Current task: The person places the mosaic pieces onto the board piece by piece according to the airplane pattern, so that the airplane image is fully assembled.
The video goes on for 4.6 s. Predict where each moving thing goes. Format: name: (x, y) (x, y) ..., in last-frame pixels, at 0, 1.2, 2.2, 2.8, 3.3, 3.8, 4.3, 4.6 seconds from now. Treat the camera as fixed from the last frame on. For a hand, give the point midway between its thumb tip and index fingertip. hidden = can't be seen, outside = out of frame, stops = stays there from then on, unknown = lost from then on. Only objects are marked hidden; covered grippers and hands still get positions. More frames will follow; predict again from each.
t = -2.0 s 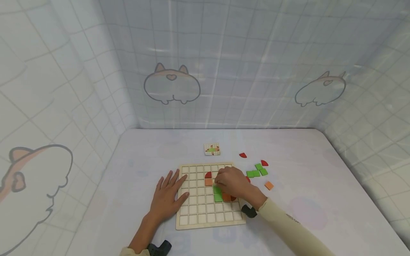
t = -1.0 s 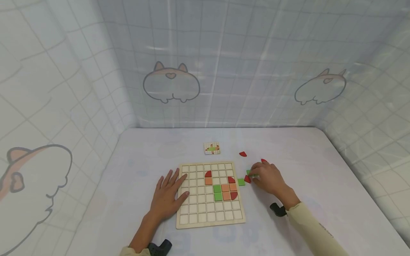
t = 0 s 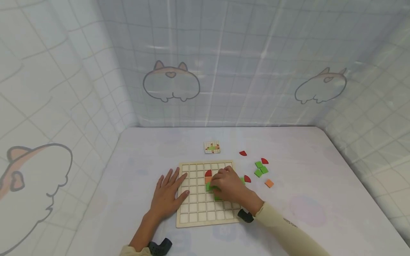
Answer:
right hand: (207, 189) (203, 185) (202, 176) (203, 175) (210, 170) (242, 174) (252, 178) (253, 178)

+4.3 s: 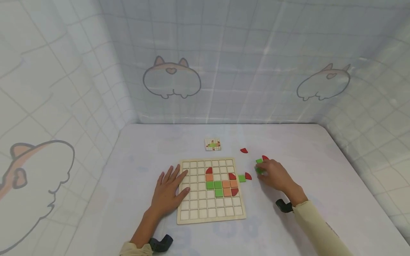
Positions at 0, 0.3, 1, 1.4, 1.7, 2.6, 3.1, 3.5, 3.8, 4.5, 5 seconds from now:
green square tile: (259, 171) (261, 171) (220, 190) (210, 195) stops
orange square tile: (269, 181) (269, 181) (269, 181) (269, 181) (269, 181) (269, 182) (247, 187) (216, 202) (214, 202) (211, 202) (211, 202)
right hand: (252, 175) (253, 175) (213, 193) (202, 200) (203, 200) (259, 184) (235, 190) (208, 206) (201, 211) (217, 201) (243, 180)

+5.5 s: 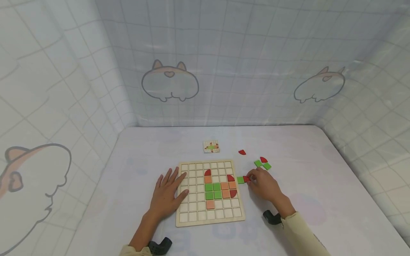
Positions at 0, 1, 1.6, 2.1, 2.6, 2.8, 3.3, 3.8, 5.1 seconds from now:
red quarter-circle tile: (246, 178) (229, 193) (209, 215) stops
right hand: (242, 183) (220, 197) (202, 219) (203, 219) (205, 217) (206, 217) (203, 217) (204, 217) (237, 183)

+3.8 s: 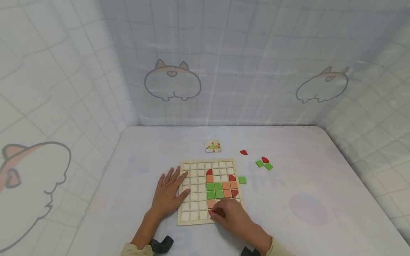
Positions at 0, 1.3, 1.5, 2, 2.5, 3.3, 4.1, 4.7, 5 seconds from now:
green square tile: (242, 180) (242, 178) (227, 177) (200, 188) stops
green square tile: (259, 164) (259, 164) (259, 164) (259, 164) (259, 164) (259, 164) (214, 187) (201, 196) (201, 196)
right hand: (205, 216) (239, 182) (223, 182) (196, 190) (205, 186) (255, 168) (205, 189) (195, 203) (196, 202)

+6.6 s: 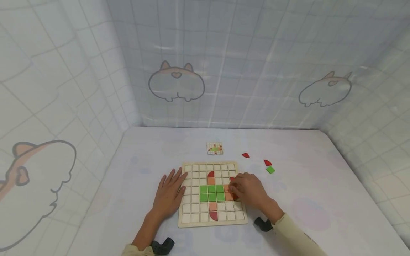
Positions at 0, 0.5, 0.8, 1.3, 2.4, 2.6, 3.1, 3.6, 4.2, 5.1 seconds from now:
green square tile: (270, 170) (270, 170) (270, 170) (270, 170) (270, 170) (270, 170) (270, 170) (269, 170) (230, 182) (194, 199)
red quarter-circle tile: (245, 155) (244, 155) (244, 161) (228, 167) (195, 191) stops
right hand: (224, 188) (240, 160) (239, 164) (219, 169) (188, 192) (191, 189) (245, 171) (265, 175) (225, 185) (188, 202)

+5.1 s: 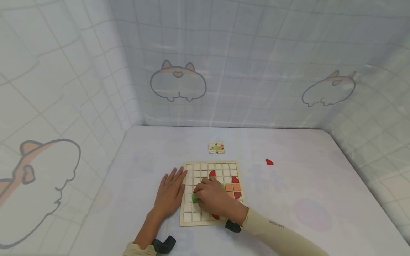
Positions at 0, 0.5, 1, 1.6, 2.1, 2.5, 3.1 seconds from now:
red quarter-circle tile: (269, 162) (269, 162) (269, 162) (263, 165) (258, 170) (255, 172) hidden
right hand: (189, 201) (190, 198) (241, 164) (258, 165) (253, 171) (247, 174) unknown

